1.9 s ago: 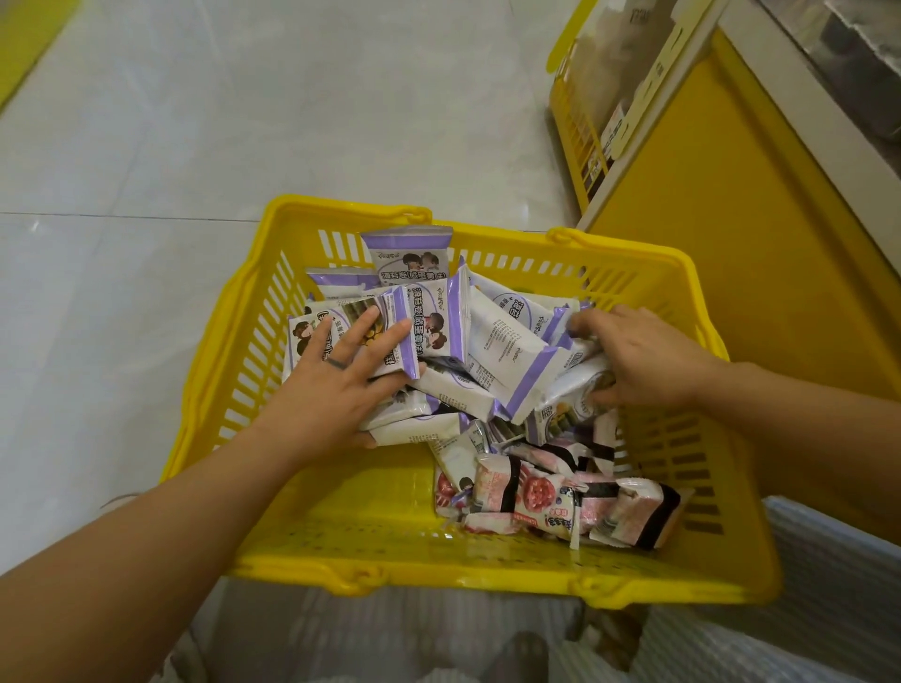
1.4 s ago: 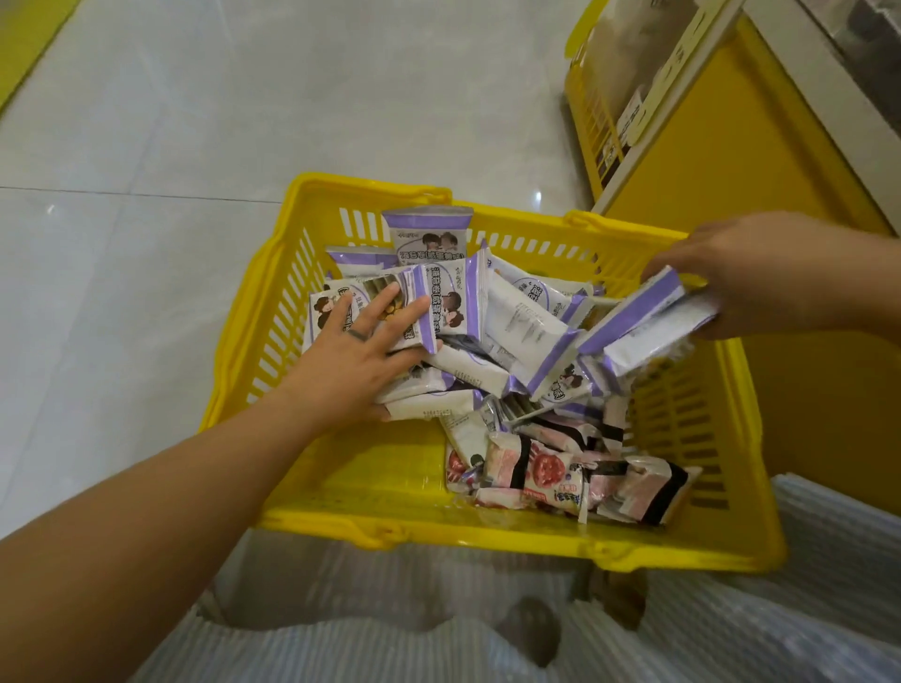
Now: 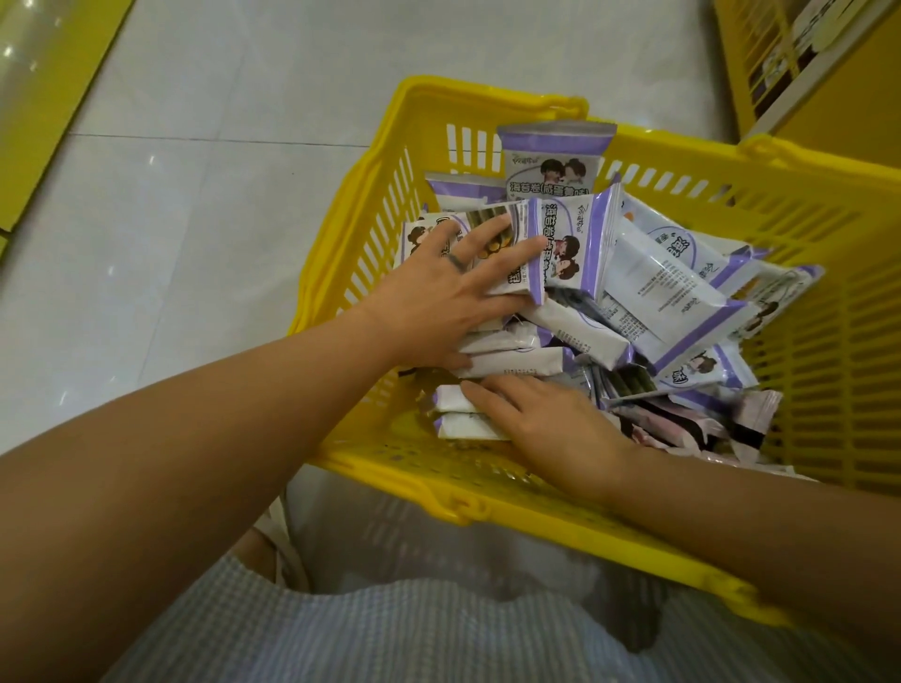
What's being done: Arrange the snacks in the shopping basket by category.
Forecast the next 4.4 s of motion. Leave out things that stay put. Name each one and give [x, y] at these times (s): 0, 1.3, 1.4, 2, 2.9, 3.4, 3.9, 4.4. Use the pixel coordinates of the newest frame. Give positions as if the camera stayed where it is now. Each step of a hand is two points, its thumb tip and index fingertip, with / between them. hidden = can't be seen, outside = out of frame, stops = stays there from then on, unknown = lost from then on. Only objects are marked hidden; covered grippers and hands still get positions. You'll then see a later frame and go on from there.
pair of purple-white snack packets: [467, 413] [435, 427] stops
purple-white seaweed roll packet: [472, 251] [472, 251] [476, 220] [476, 187] [274, 105] [195, 92] [123, 80] [73, 68]
purple-white seaweed roll packet: [514, 363] [449, 374] [450, 374] [439, 364] [440, 372] [445, 383] [433, 365] [430, 396]
left hand: [472, 360]/[534, 287] [454, 288]/[545, 237] [438, 284]/[540, 212] [463, 230]/[488, 98] [387, 172]/[367, 108] [351, 143]/[318, 94] [272, 122]/[233, 79] [238, 106]/[201, 69]
right hand: [494, 433]/[467, 379] [486, 420]/[479, 360] [488, 403]/[478, 353] [487, 365]/[490, 371] [469, 352]/[449, 302] [463, 385]/[483, 330] [432, 294]/[403, 230] [411, 354]/[405, 336]

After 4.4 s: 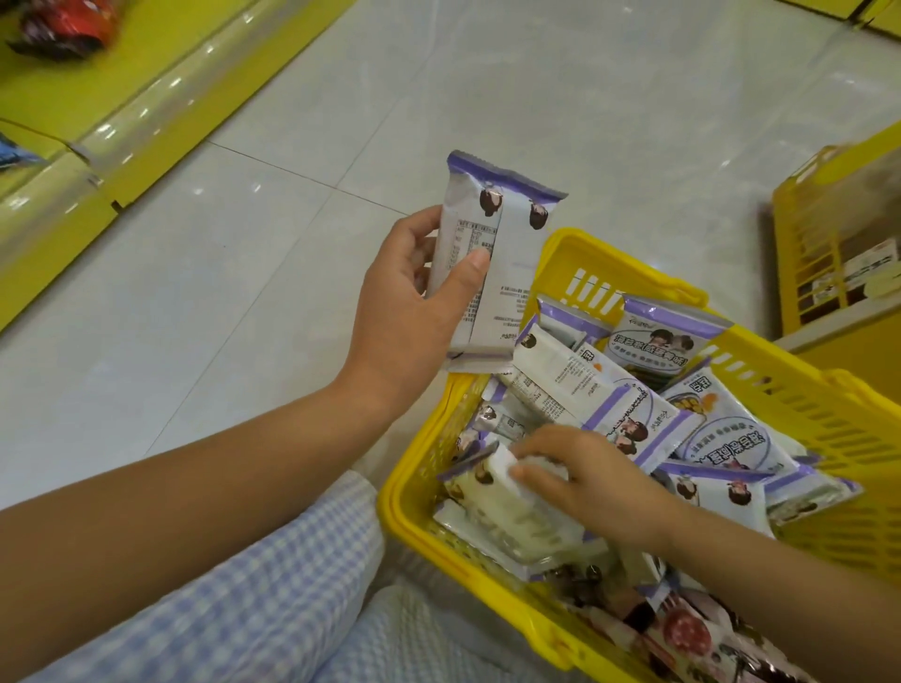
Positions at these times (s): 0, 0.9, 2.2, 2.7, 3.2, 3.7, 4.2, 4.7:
purple-white seaweed roll packet: [493, 263] [499, 258] [582, 292] [573, 283] [564, 279] [577, 286] [840, 392] outside
purple-white seaweed roll packet: [510, 507] [502, 496] [502, 520] [492, 516] [494, 526] stops
purple-white seaweed roll packet: [636, 420] [636, 420] [636, 420] [636, 420] [636, 420] [534, 422] [791, 463] [790, 571]
left hand: [479, 244]/[458, 207] [481, 242]/[467, 202] [567, 288]/[557, 236] [557, 288]/[548, 233] [551, 284]/[542, 231] [558, 288]/[547, 233] [772, 391]/[772, 322] [890, 480]/[899, 419]
right hand: [506, 464]/[495, 439] [493, 417]/[499, 440] [509, 494]/[508, 434] [461, 509]/[475, 425] [464, 500]/[460, 423] [540, 401]/[527, 364] [824, 444]/[818, 407] outside

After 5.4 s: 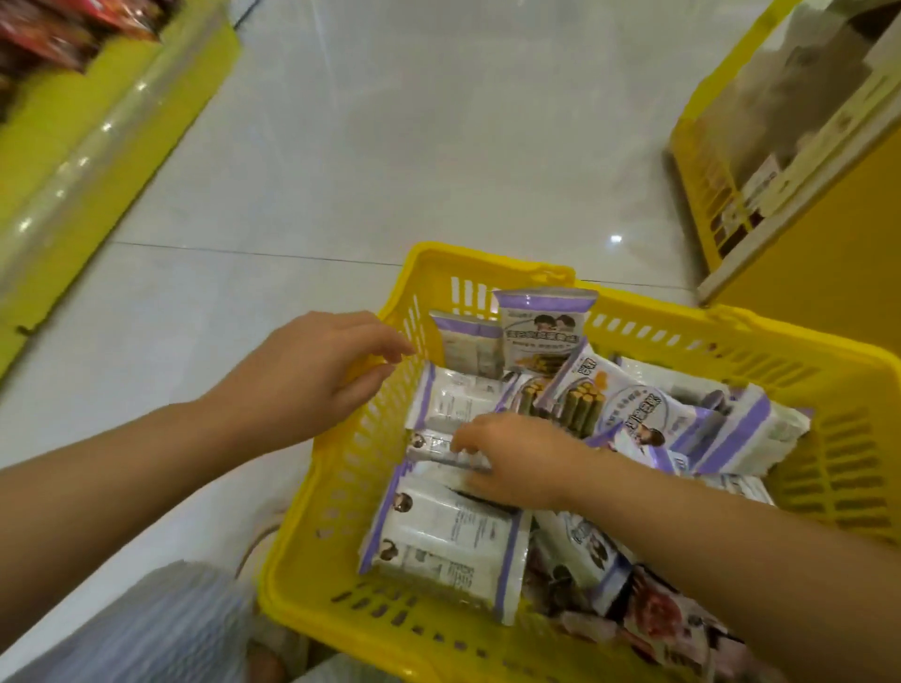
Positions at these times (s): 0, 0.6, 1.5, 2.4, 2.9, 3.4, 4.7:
pair of purple-white snack packets: [458, 408] [458, 408] [458, 408] [430, 413] [459, 403] [393, 299] [265, 324]
purple-white seaweed roll packet: [619, 406] [507, 388] [615, 405] stops
purple-white seaweed roll packet: [626, 492] [626, 492] [634, 495] [535, 513] stops
pink snack packet with black stripe: hidden hidden hidden hidden hidden [400, 433] [403, 469]
left hand: [391, 371]/[409, 357] [405, 393]/[422, 383] [526, 473]/[573, 437] [381, 359]/[406, 358] [402, 348]/[421, 317] [404, 269]/[416, 258] [256, 288]/[275, 284]
right hand: [466, 468]/[454, 446] [528, 366]/[506, 340] [641, 468]/[631, 435] [422, 456]/[427, 360] [451, 380]/[465, 318] [401, 260]/[424, 228] [397, 468]/[415, 443]

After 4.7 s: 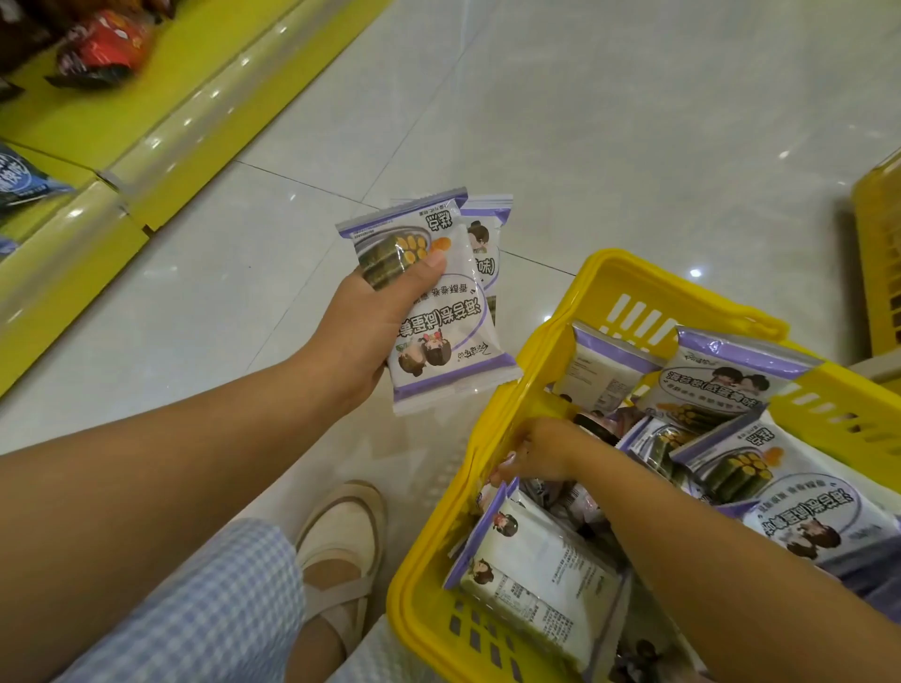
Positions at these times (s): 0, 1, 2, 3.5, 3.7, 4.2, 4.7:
pair of purple-white snack packets: [434, 299] [546, 241] [676, 453] [669, 324] [672, 320] [664, 316] [657, 304]
purple-white seaweed roll packet: [679, 596] [679, 596] [664, 579] outside stops
pink snack packet with black stripe: [504, 482] [677, 523] hidden hidden hidden hidden hidden
left hand: [444, 258]/[450, 256] [598, 230]/[555, 162] [708, 466]/[697, 411] [690, 321]/[664, 231] [694, 322]/[665, 234] [686, 316]/[654, 234] [672, 308]/[629, 245]
right hand: [487, 475]/[503, 451] [670, 458]/[659, 439] [716, 615]/[689, 573] [594, 501]/[563, 466] [596, 531]/[582, 501] [647, 517]/[629, 504] [559, 507]/[552, 466]

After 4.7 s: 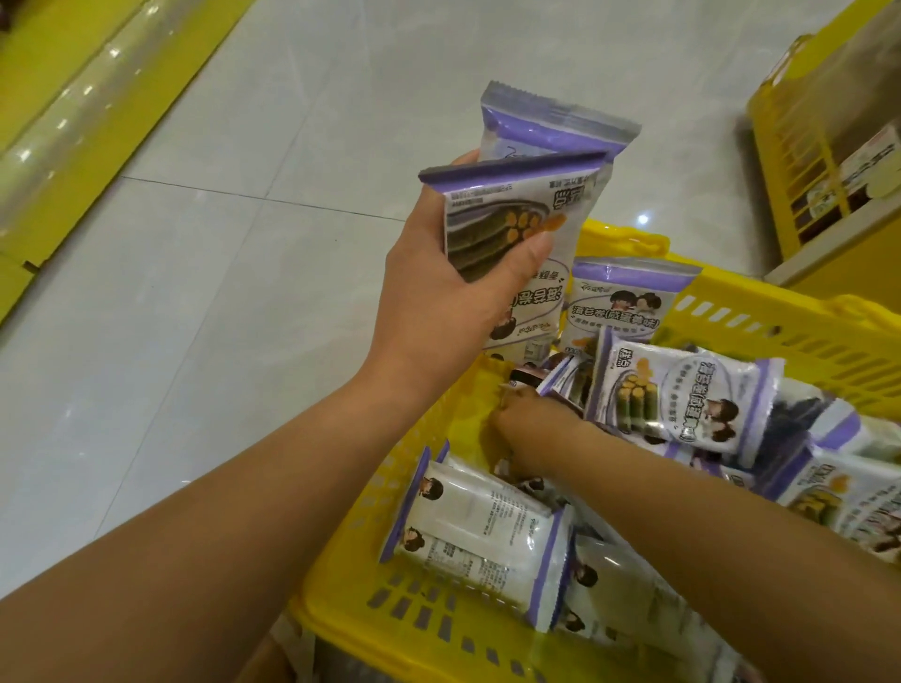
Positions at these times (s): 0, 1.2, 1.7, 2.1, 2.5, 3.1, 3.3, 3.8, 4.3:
pair of purple-white snack packets: [521, 237] [520, 245] [555, 387] [560, 413] [529, 455] [556, 437] [556, 437] [575, 434] [518, 452]
purple-white seaweed roll packet: [683, 397] [683, 397] [683, 397] [683, 397] [683, 397] [683, 397] [683, 397] [664, 417] [677, 416]
pink snack packet with black stripe: hidden [486, 444] [587, 476] [598, 485] [596, 494] [778, 664] [715, 679] stops
left hand: [532, 238]/[486, 182] [539, 240]/[492, 177] [563, 417]/[564, 330] [534, 430]/[566, 369] [547, 489]/[539, 407] [574, 467]/[582, 391] [573, 468]/[577, 392] [587, 459]/[577, 399] [520, 463]/[554, 402]
right hand: [507, 464]/[497, 426] [492, 454]/[483, 419] [617, 518]/[589, 458] [635, 524]/[608, 462] [637, 532]/[602, 466] outside/[821, 675] [750, 602]/[739, 578] [659, 462]/[628, 395] [670, 456]/[646, 385]

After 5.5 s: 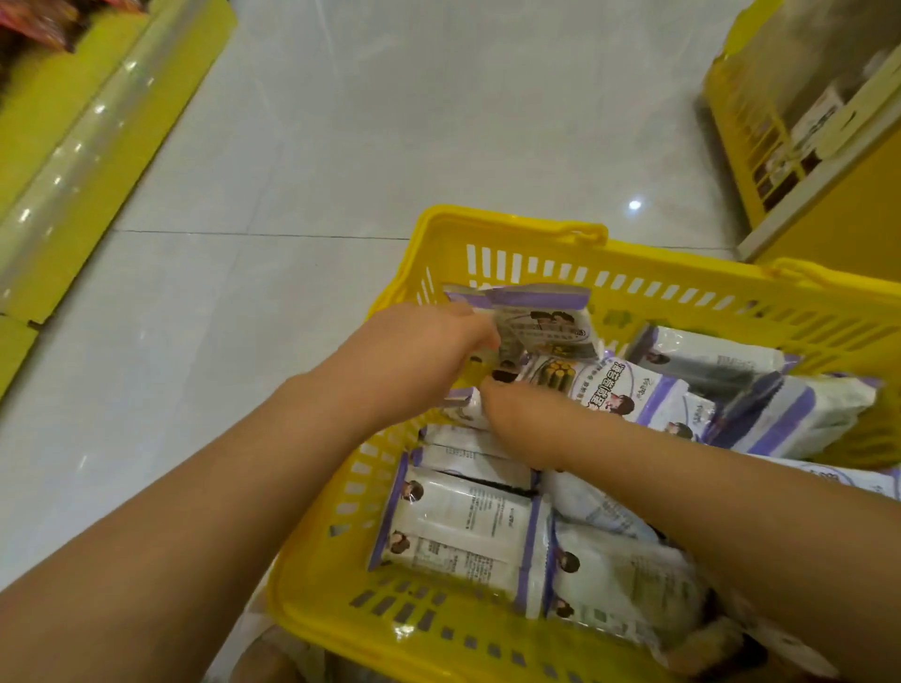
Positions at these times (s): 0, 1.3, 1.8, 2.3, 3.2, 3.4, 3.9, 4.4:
purple-white seaweed roll packet: [542, 321] [533, 361] [521, 392] [515, 394] hidden hidden hidden hidden
purple-white seaweed roll packet: [612, 390] [668, 418] [631, 504] stops
purple-white seaweed roll packet: [711, 360] [711, 360] [711, 360] [711, 360] [630, 377] [636, 364] [679, 343] [811, 275]
pink snack packet with black stripe: hidden hidden [536, 362] [536, 362] [536, 375] [536, 374] [540, 368] [695, 369]
left hand: [457, 345]/[501, 326] [495, 342]/[511, 318] [470, 389]/[508, 359] [482, 398]/[510, 369] [530, 373]/[513, 394] [534, 375]/[520, 385] [509, 356]/[519, 366] [688, 353]/[662, 340]
right hand: [495, 425]/[489, 404] [659, 402]/[635, 383] [596, 362]/[578, 366] [509, 418]/[501, 392] [661, 371]/[641, 338] [662, 359]/[646, 332] [713, 337]/[697, 302] [886, 260]/[862, 208]

